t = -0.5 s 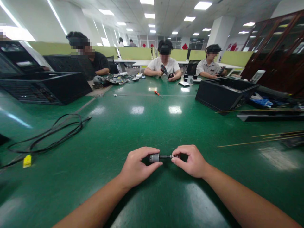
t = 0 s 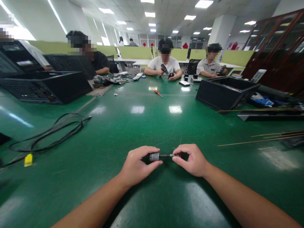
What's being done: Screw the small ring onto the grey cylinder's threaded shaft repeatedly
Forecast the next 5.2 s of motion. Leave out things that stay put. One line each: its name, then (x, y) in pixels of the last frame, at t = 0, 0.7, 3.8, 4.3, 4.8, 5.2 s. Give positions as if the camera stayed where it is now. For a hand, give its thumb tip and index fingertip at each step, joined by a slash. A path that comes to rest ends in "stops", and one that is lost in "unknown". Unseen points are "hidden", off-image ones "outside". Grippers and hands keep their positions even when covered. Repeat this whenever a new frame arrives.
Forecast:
grey cylinder with shaft: hidden hidden hidden hidden (134, 169) (161, 162)
right hand: (173, 158)/(173, 159) (173, 158)/(173, 159) (170, 191)/(160, 180) (170, 190)/(160, 180) (168, 169)/(164, 151) (177, 144)/(172, 149)

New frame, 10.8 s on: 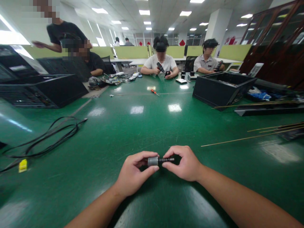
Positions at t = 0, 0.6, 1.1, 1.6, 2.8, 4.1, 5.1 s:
small coil spring: (167, 160) (167, 159) (168, 158) (168, 158) (170, 157) (171, 155) (171, 155)
right hand: (164, 165)/(165, 162) (164, 164)/(165, 162) (164, 164)/(165, 161) (165, 163)/(165, 161) (166, 162)/(167, 160) (168, 160)/(168, 157) (169, 159)/(169, 157)

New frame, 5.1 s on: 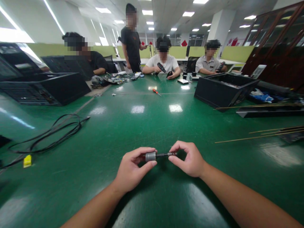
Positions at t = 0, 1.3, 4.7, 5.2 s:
grey cylinder with shaft: hidden hidden (122, 176) (156, 164)
left hand: (156, 162)/(156, 151) (155, 158)/(152, 149) (126, 184)/(130, 167) (158, 169)/(158, 161)
right hand: (170, 158)/(171, 156) (172, 155)/(173, 154) (166, 173)/(160, 166) (165, 170)/(162, 160)

